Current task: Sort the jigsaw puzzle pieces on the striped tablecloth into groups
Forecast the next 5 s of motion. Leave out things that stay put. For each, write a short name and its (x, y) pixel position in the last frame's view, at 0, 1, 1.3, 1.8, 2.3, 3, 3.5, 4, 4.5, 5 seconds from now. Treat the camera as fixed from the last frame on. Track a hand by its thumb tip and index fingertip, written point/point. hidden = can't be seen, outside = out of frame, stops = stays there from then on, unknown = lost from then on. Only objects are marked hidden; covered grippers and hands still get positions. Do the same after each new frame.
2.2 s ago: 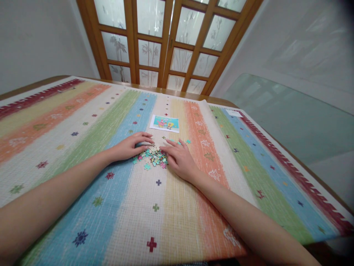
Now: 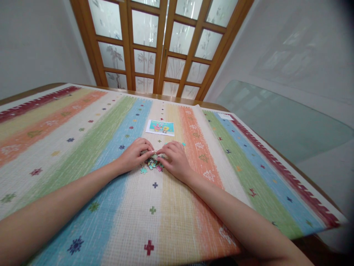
pale yellow puzzle piece: (155, 155) (179, 143) (179, 143) (179, 142) (177, 142) (176, 142) (175, 141) (175, 141) hidden hidden
left hand: (155, 153)/(152, 156) (148, 147)/(152, 146) (148, 146)/(152, 146) (144, 145)/(146, 143) (146, 150)/(154, 147) (151, 152)/(154, 153) (156, 153)/(155, 152) (153, 152)/(158, 150) stops
right hand: (156, 158)/(157, 154) (180, 142)/(182, 142) (180, 142)/(179, 141) (184, 144)/(179, 143) (184, 144)/(178, 142) (183, 143)/(177, 141) (183, 143)/(177, 142) (183, 143)/(177, 141) (167, 158)/(157, 155) (163, 155)/(156, 153)

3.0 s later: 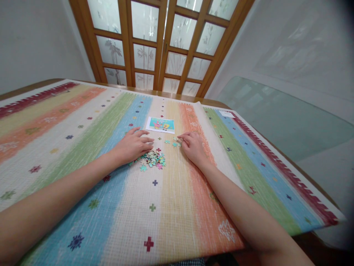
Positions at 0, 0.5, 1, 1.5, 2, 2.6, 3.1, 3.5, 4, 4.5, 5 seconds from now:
right hand: (183, 141)/(178, 139) (183, 141)/(178, 139) (184, 141)/(177, 139) (167, 155)/(157, 153) (163, 152)/(156, 150) (157, 153)/(156, 150) stops

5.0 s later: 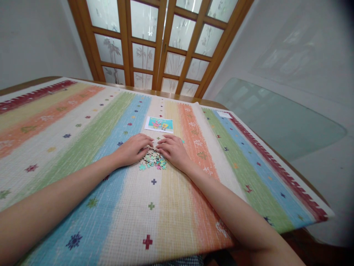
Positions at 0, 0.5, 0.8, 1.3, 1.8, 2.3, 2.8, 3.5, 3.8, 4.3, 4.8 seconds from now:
light green puzzle piece: hidden (157, 146) (157, 146) (180, 136) stops
dark patterned puzzle piece: hidden hidden hidden hidden hidden hidden hidden (152, 147) (156, 149) (185, 137) (184, 146)
left hand: (148, 149)/(153, 149) (149, 150)/(157, 150) (148, 151)/(158, 150) (147, 149)/(155, 147) (147, 149)/(155, 147) (144, 144)/(148, 143) (148, 153)/(153, 151) (152, 147)/(150, 148) (155, 147)/(154, 150) (145, 142)/(145, 145) (146, 142)/(145, 146)
right hand: (157, 150)/(156, 149) (158, 149)/(156, 149) (159, 148)/(157, 147) (182, 136)/(180, 137) (182, 138)/(182, 140) (184, 138)/(182, 137) (184, 138)/(181, 138) (162, 147)/(160, 147) (158, 149)/(157, 152) (186, 136)/(187, 140) (186, 144)/(189, 147)

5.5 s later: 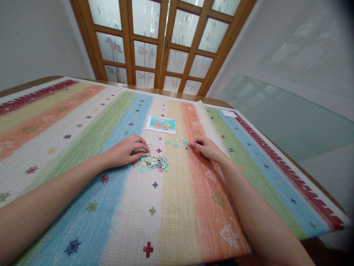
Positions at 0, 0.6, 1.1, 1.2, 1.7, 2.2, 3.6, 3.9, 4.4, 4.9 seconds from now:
teal puzzle piece: hidden (152, 147) (160, 152) (159, 152) (187, 138) stops
pale multicolored puzzle piece: hidden hidden hidden hidden hidden hidden hidden hidden (148, 144) (156, 153)
left hand: (146, 154)/(150, 154) (150, 147)/(148, 148) (157, 153)/(157, 155) (158, 152)/(157, 155) (148, 144)/(150, 146) (148, 143)/(150, 145) (146, 149)/(143, 147) (146, 148)/(142, 146) (147, 145)/(148, 144) (156, 149)/(155, 151)
right hand: (190, 143)/(194, 148) (194, 134)/(195, 139) (162, 149)/(163, 156) (161, 151)/(162, 157) (190, 136)/(189, 144) (190, 138)/(190, 143) (192, 137)/(194, 144) (192, 137)/(193, 144) (195, 133)/(194, 138) (156, 156)/(156, 155)

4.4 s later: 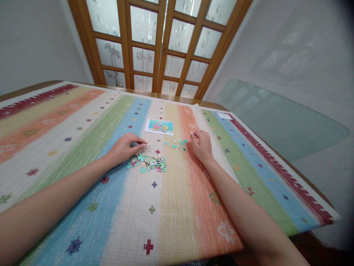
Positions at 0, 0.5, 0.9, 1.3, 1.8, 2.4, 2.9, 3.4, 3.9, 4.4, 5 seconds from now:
pale multicolored puzzle piece: (147, 146) (154, 154) (168, 144) (189, 145) stops
left hand: (146, 146)/(146, 145) (155, 150)/(154, 152) (149, 146)/(151, 140) (141, 139)/(144, 134) (141, 139)/(144, 135) (152, 154)/(155, 153) (151, 156)/(154, 157) (155, 159)/(152, 157) (156, 159)/(152, 157) (153, 152)/(157, 153) (157, 157)/(155, 162)
right hand: (192, 134)/(191, 140) (155, 157)/(155, 156) (172, 145)/(168, 145) (194, 144)/(193, 147) (195, 146)/(191, 148) (195, 144)/(193, 147) (194, 145)/(193, 146) (195, 144)/(193, 147) (195, 145)/(192, 146) (184, 143)/(182, 144) (161, 158)/(159, 159)

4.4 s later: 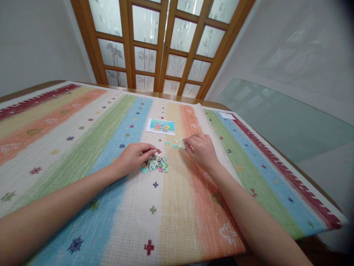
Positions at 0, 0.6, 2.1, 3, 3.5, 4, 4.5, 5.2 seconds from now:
mint green puzzle piece: (155, 153) (160, 157) (182, 153) stops
dark multicolored puzzle piece: hidden hidden hidden hidden (158, 157) (159, 156) (189, 152) (189, 153)
left hand: (154, 152)/(158, 153) (158, 157)/(156, 162) (150, 150)/(151, 152) (153, 159)/(157, 157) (150, 157)/(156, 157) (157, 168)/(154, 162) (158, 165)/(154, 162) (157, 156)/(155, 159)
right hand: (186, 143)/(184, 144) (162, 158)/(160, 159) (185, 153)/(185, 157) (183, 150)/(181, 152) (159, 164)/(159, 159) (161, 158)/(161, 158) (194, 150)/(192, 154) (182, 151)/(180, 152)

